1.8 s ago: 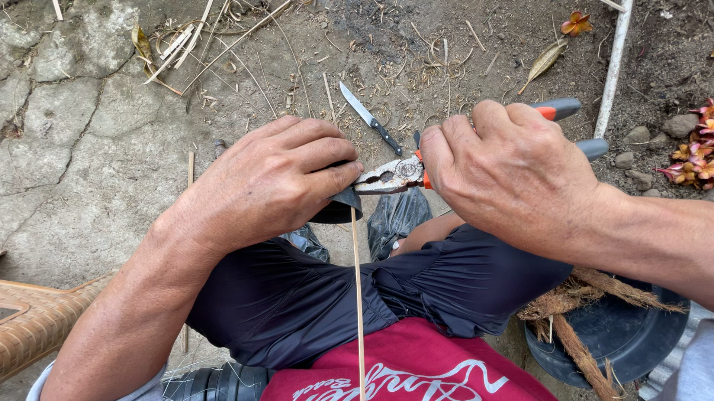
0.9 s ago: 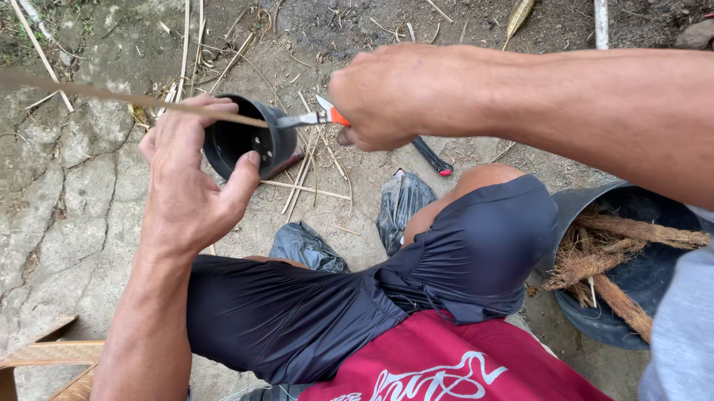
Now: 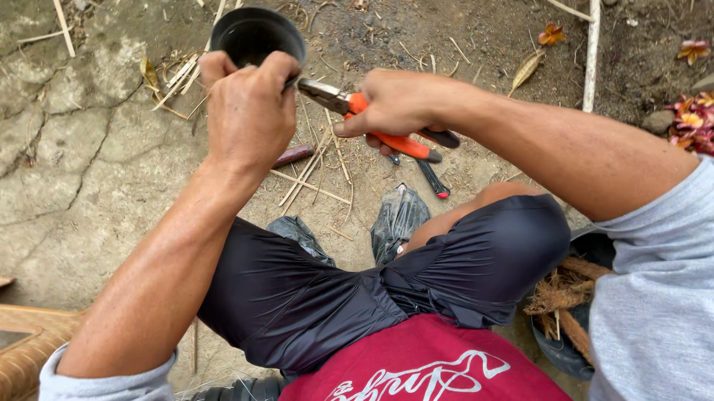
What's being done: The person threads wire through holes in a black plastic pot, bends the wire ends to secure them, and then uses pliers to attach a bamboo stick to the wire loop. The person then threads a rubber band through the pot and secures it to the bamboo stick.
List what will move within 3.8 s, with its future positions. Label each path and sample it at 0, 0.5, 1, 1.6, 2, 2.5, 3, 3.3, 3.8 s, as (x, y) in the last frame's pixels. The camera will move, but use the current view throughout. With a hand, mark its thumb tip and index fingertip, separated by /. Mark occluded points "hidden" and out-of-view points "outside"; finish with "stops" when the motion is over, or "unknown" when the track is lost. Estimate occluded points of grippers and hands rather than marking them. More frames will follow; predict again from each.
small black plastic pot: (258, 45) (262, 42) (243, 52) (289, 86) (264, 63) (275, 41) (285, 31) (288, 24) (285, 33)
orange-handled pliers: (357, 106) (359, 120) (351, 79) (342, 83) (358, 75) (391, 94) (382, 119) (375, 124) (381, 119)
long thin bamboo strip: hidden hidden (279, 27) (285, 31) (295, 29) (323, 24) (354, 19) (357, 21) (362, 23)
left hand: (293, 83)/(292, 76) (286, 80)/(299, 73) (275, 79)/(278, 74) (291, 97)/(293, 87) (299, 88)/(297, 73) (308, 76)/(312, 76) (323, 67)/(320, 64) (314, 55)/(325, 63) (305, 73)/(311, 81)
right hand: (338, 131)/(373, 142) (359, 163)/(345, 89) (371, 106)/(375, 56) (377, 70)/(321, 26) (394, 63)/(354, 14) (405, 118)/(400, 84) (389, 137)/(370, 142) (379, 127)/(365, 140) (378, 133)/(377, 134)

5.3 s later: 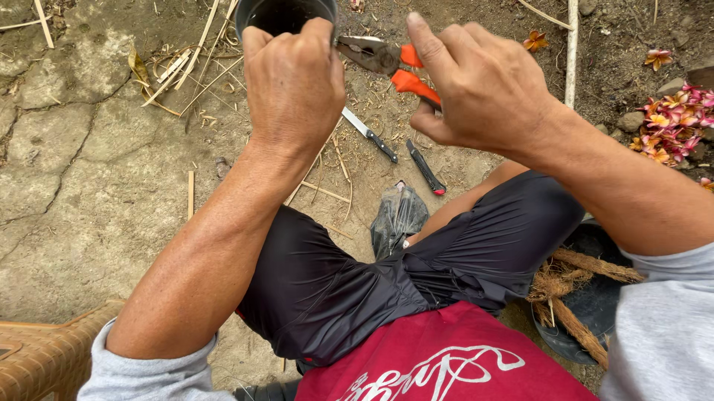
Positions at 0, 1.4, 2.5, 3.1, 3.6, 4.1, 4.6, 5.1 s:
small black plastic pot: (287, 16) (322, 25) (330, 15) (304, 19) (308, 17) (314, 18) (313, 19) (321, 25)
orange-handled pliers: (405, 67) (411, 102) (416, 106) (415, 58) (416, 86) (417, 90) (426, 80) (424, 87)
long thin bamboo strip: hidden (352, 18) (339, 11) (334, 9) (340, 16) (346, 16) (349, 18) (361, 23)
left hand: (330, 47)/(328, 47) (352, 70)/(354, 53) (354, 57)/(353, 47) (341, 50)/(340, 44) (345, 51)/(345, 42) (351, 48)/(351, 40) (354, 56)/(351, 41) (356, 69)/(356, 58)
right hand: (419, 111)/(418, 19) (429, 152)/(432, 108) (420, 171)/(414, 146) (435, 101)/(443, 12) (425, 111)/(417, 125) (423, 120)/(421, 119) (444, 103)/(437, 88) (435, 111)/(432, 97)

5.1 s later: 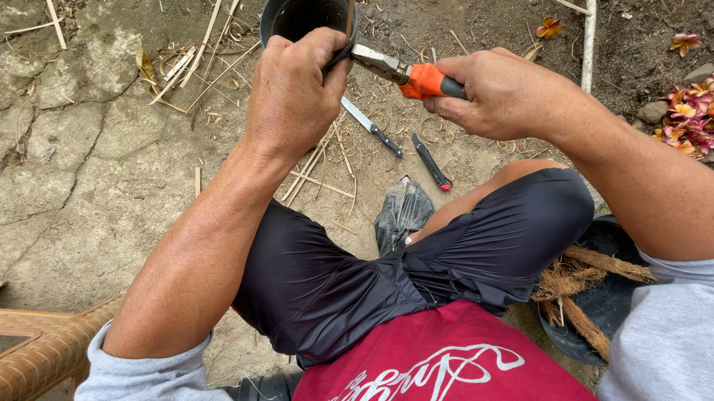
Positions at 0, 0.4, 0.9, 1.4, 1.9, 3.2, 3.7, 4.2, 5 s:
small black plastic pot: (309, 20) (316, 20) (330, 25) (314, 23) (306, 21) (301, 22) (299, 22) (312, 21) (304, 27)
orange-handled pliers: (419, 81) (422, 90) (419, 112) (418, 83) (422, 67) (415, 61) (416, 77) (419, 96) (414, 79)
long thin bamboo strip: (350, 17) (359, 20) (371, 20) (348, 18) (346, 17) (332, 17) (340, 17) (353, 17) (341, 23)
left hand: (347, 65)/(346, 53) (352, 67)/(351, 50) (359, 76)/(360, 64) (350, 61)/(349, 52) (346, 55)/(347, 48) (342, 49)/(336, 35) (344, 47)/(341, 38) (354, 52)/(352, 43) (343, 56)/(342, 47)
right hand: (431, 106)/(429, 91) (426, 144)/(446, 111) (429, 174)/(419, 136) (429, 132)/(436, 57) (430, 107)/(437, 37) (442, 113)/(443, 20) (448, 109)/(454, 101) (448, 109)/(423, 125) (437, 140)/(438, 49)

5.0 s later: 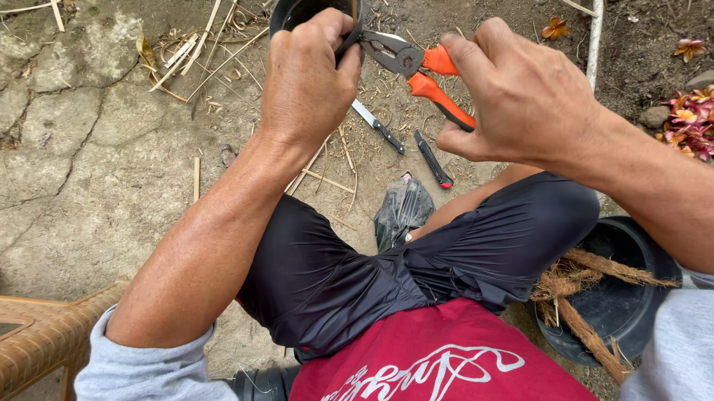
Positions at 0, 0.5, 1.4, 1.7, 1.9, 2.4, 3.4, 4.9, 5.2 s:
small black plastic pot: (317, 13) (313, 11) (328, 12) (329, 11) (331, 10) (332, 15) (313, 8) (344, 28) (369, 44)
orange-handled pliers: (427, 70) (424, 60) (434, 88) (433, 91) (434, 91) (434, 94) (430, 76) (474, 49) (457, 67)
long thin bamboo strip: (355, 10) (352, 8) (370, 10) (368, 11) (368, 11) (369, 17) (351, 7) (339, 5) outside
left hand: (355, 45)/(355, 36) (353, 42)/(354, 36) (368, 44)/(367, 33) (364, 46)/(364, 33) (366, 45)/(367, 34) (367, 49)/(367, 42) (354, 36)/(355, 24) (357, 38)/(350, 18) (364, 60)/(361, 39)
right hand: (447, 134)/(453, 40) (463, 105)/(459, 27) (486, 92)/(436, 114) (448, 127)/(428, 129) (449, 117)/(423, 120) (444, 164)/(444, 95) (468, 82)/(419, 105) (472, 89)/(440, 77) (438, 106)/(429, 88)

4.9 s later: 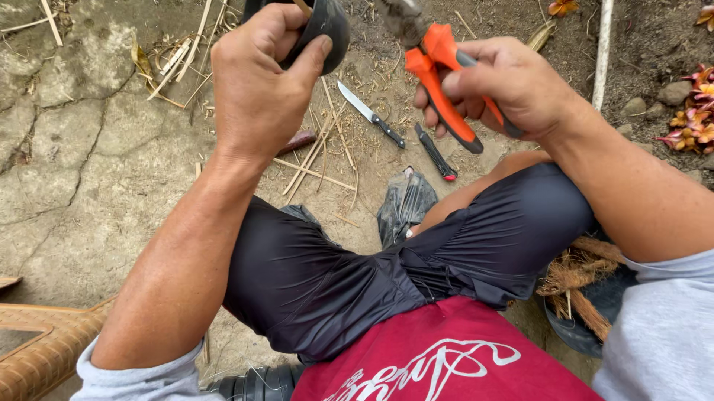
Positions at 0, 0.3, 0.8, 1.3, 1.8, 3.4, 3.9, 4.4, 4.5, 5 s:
small black plastic pot: (310, 30) (337, 46) (354, 61) (357, 88) (349, 109) (309, 87) (310, 92) (316, 79) (319, 77) (335, 66)
orange-handled pliers: (428, 51) (433, 64) (416, 89) (458, 102) stops
long thin bamboo strip: (302, 7) outside outside (318, 10) outside outside outside outside outside outside
left hand: (325, 40)/(315, 19) (332, 63)/(329, 40) (340, 84)/(340, 63) (342, 117)/(341, 99) (325, 123)/(341, 110) (313, 108)/(293, 65) (313, 110)/(301, 61) (313, 110)/(308, 66) (313, 106)/(305, 71) (319, 94)/(312, 67)
right hand: (452, 84)/(421, 72) (426, 99)/(418, 80) (407, 109)/(414, 60) (395, 47)/(395, 30) (360, 78)/(341, 61) unknown

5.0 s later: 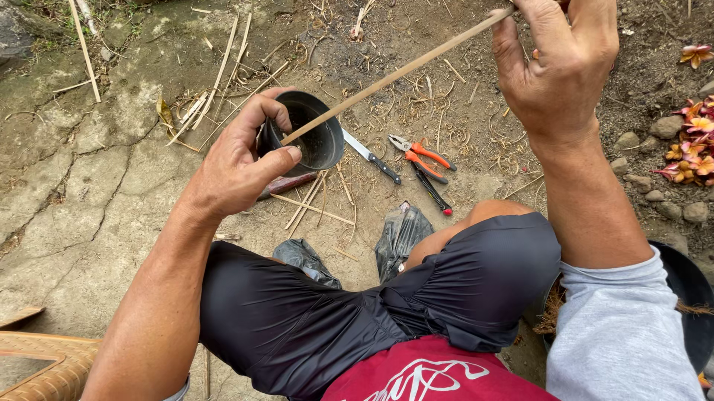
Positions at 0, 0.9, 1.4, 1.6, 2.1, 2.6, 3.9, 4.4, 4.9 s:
small black plastic pot: (305, 133) (327, 144) (314, 148) (304, 149) (298, 152) (304, 145) (298, 161) (298, 162) (303, 163)
long thin bamboo strip: (396, 76) (513, 174) (504, 180) (500, 181) (472, 179) (454, 152) (466, 232) (467, 247) (467, 252)
left hand: (291, 156)/(286, 134) (332, 187)/(338, 173) (300, 184)/(291, 113) (286, 182)/(283, 113) (276, 182)/(283, 110) (297, 171)/(313, 163) (279, 183)/(303, 147) (275, 184)/(302, 149) (279, 185)/(308, 151)
right hand: (507, 18)/outside (548, 32)/outside (537, 43)/(571, 11) (532, 54)/(563, 18) (474, 58)/(499, 33) (464, 21)/outside (450, 116)/(468, 83) (460, 132)/(473, 94) (452, 138)/(459, 112)

